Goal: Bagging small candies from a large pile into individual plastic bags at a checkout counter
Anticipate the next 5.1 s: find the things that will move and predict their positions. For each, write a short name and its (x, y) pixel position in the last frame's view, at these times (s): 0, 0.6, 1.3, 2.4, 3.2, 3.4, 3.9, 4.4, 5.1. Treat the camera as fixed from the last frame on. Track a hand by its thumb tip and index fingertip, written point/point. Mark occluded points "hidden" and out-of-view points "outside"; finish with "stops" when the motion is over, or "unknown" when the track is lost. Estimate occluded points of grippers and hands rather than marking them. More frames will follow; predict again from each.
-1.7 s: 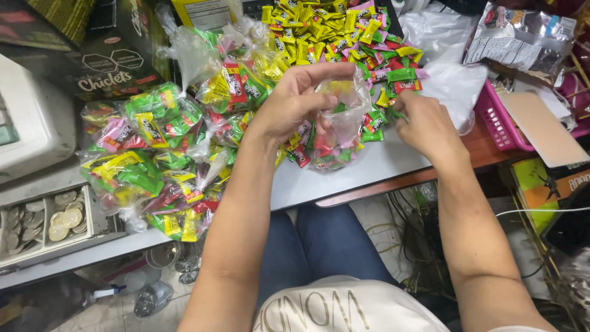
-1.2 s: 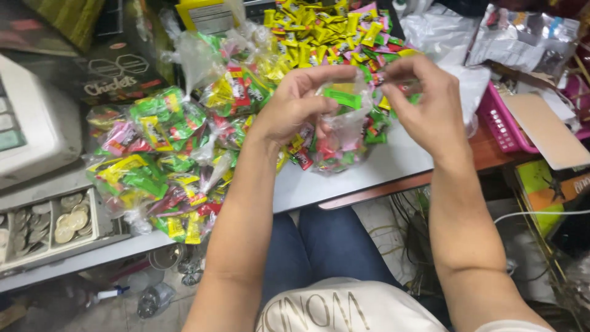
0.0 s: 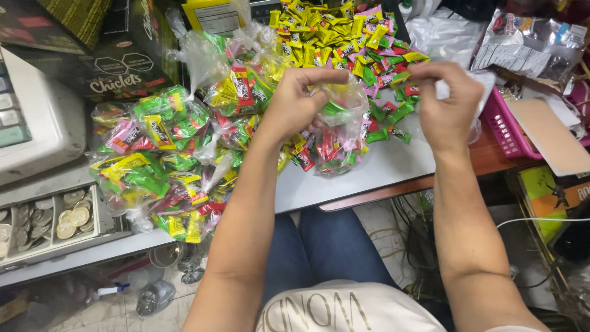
clear plastic bag of mixed candies: (339, 131) (379, 146) (310, 241) (295, 273) (364, 330) (368, 329) (363, 329) (369, 311) (362, 327)
left hand: (326, 97)/(348, 75) (349, 104)/(362, 88) (324, 230)/(357, 230) (340, 279)/(339, 273) (360, 308)/(367, 297) (361, 306)/(372, 294) (352, 289)/(359, 285) (354, 289)/(351, 287) (360, 305)/(361, 304)
right hand: (412, 73)/(404, 77) (371, 124)/(376, 94) (379, 286)/(388, 294) (360, 298)/(358, 295) (363, 280)/(366, 277) (367, 278)/(373, 273) (357, 296)/(384, 283) (359, 292)/(368, 292) (355, 291)/(367, 294)

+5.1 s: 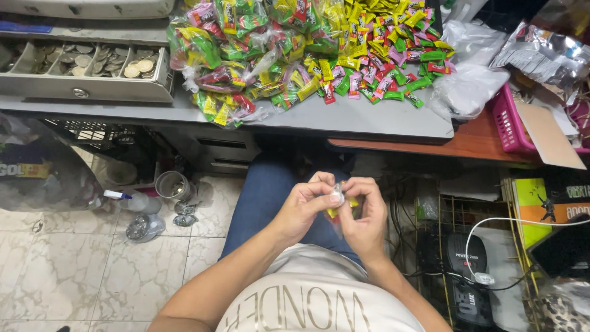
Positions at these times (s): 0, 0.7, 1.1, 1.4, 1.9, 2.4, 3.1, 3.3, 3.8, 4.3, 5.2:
clear plastic bag of mixed candies: (338, 209) (336, 211) (330, 211) (323, 196) (309, 130) outside outside stops
empty translucent plastic bag: (468, 90) (468, 90) (468, 90) (468, 90) (468, 90) (468, 90) (468, 90) (468, 90) (473, 79) (470, 78) (478, 72)
left hand: (341, 203)/(342, 207) (343, 202)/(347, 201) (345, 199)/(339, 196) (346, 206)/(336, 179) (308, 117)/(317, 130) (321, 33)/(315, 16) (411, 115)/(412, 112) (377, 97)/(383, 73) (348, 68)/(360, 60) (430, 110)/(432, 104) (453, 118)/(451, 102)
right hand: (340, 198)/(350, 197) (339, 195)/(347, 193) (340, 194)/(341, 188) (341, 186)/(338, 184) (313, 170)/(325, 116) outside (461, 108)/(459, 98) (459, 108)/(460, 94) (458, 106)/(456, 104) (457, 98)/(457, 94) (457, 98)/(458, 92)

